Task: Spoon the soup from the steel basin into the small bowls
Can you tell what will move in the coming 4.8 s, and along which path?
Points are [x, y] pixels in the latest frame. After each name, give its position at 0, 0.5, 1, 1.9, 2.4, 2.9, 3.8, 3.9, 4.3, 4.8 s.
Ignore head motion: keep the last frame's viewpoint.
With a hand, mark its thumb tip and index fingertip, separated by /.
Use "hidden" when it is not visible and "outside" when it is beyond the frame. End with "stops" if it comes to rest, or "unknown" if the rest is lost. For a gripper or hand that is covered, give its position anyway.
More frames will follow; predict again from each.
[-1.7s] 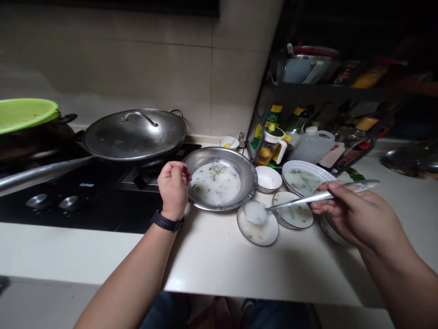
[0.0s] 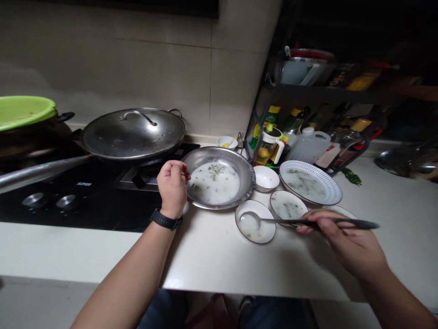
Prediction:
long-handled steel ladle: [302, 222] [307, 207] [274, 170] [318, 217] [295, 219] [300, 187] [301, 200] [312, 208] [300, 227] [305, 207]
right hand: [316, 217]/[306, 221] [321, 195]/[321, 195] [285, 153]/[286, 160] [344, 230]/[329, 228] [310, 207]/[306, 211] [314, 173]/[313, 177] [304, 208]/[299, 203] [323, 213]/[319, 209] [314, 229]/[302, 230] [318, 195]/[317, 196]

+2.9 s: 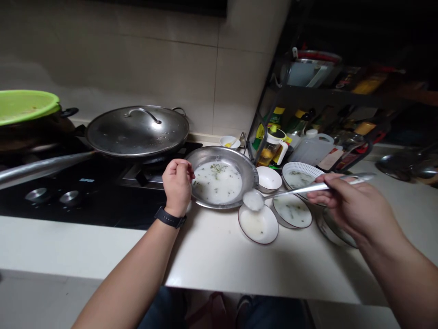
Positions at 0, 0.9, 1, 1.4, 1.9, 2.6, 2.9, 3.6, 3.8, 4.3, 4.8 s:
long-handled steel ladle: [305, 189] [307, 202] [318, 210] [304, 229] [309, 209] [253, 186] [266, 196] [297, 218] [306, 209] [262, 180] [317, 215]
right hand: [319, 175]/[318, 179] [309, 210]/[305, 204] [329, 215]/[324, 211] [318, 230]/[306, 231] [323, 197]/[321, 198] [263, 198]/[255, 195] unknown

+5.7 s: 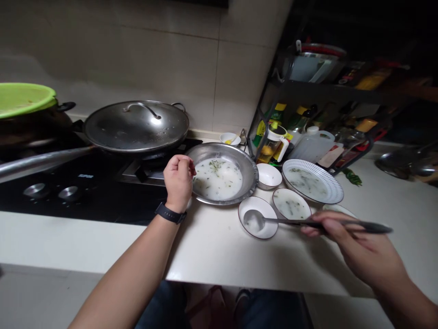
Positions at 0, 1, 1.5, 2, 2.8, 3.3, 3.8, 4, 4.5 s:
long-handled steel ladle: [308, 223] [248, 185] [321, 228] [305, 221] [242, 192] [295, 207] [356, 223] [355, 219] [365, 211]
right hand: [319, 219]/[309, 221] [260, 201]/[248, 199] [341, 237]/[324, 233] [322, 214]/[318, 215] [259, 215]/[242, 214] unknown

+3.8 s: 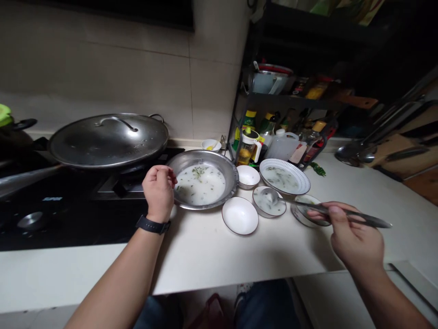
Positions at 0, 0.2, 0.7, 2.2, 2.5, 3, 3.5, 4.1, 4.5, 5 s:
long-handled steel ladle: [317, 207] [316, 204] [322, 197] hidden [314, 206] [317, 198] [290, 170] [232, 184] [287, 185] [313, 208]
right hand: [329, 204]/[322, 207] [328, 197]/[327, 201] [337, 194]/[335, 190] unknown

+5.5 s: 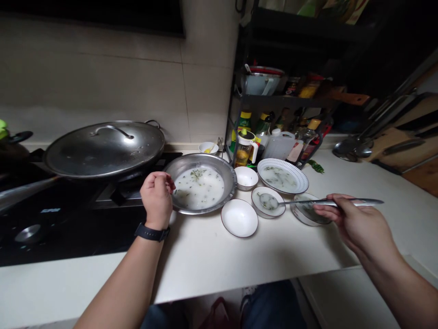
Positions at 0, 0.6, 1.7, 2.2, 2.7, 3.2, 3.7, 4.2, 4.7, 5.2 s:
long-handled steel ladle: [316, 202] [299, 174] [247, 187] [310, 206] [310, 205] [317, 196] [288, 171] [236, 178] [243, 191] [312, 210]
right hand: [329, 193]/[331, 196] [312, 163]/[311, 165] [255, 196]/[246, 193] [320, 210]/[311, 208] [321, 199]/[322, 199] [332, 191]/[332, 189] [300, 163]/[301, 164] [241, 173]/[241, 176] [256, 207]/[244, 204] [319, 216]/[311, 213]

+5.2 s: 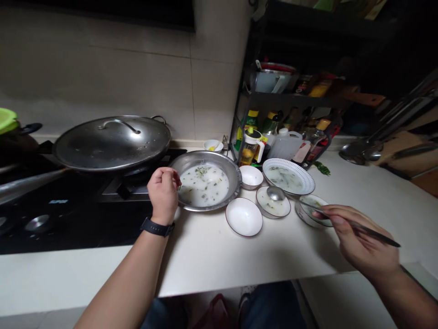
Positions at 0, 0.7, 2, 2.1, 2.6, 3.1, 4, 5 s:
long-handled steel ladle: [320, 212] [321, 206] [275, 174] [265, 173] [223, 190] [323, 192] [319, 201] [238, 174]
right hand: [328, 218]/[319, 215] [333, 199]/[336, 200] [287, 165]/[286, 165] [274, 164]/[273, 166] [234, 203]/[223, 206] [333, 188]/[329, 190] [333, 195]/[334, 196] [245, 168]/[242, 171]

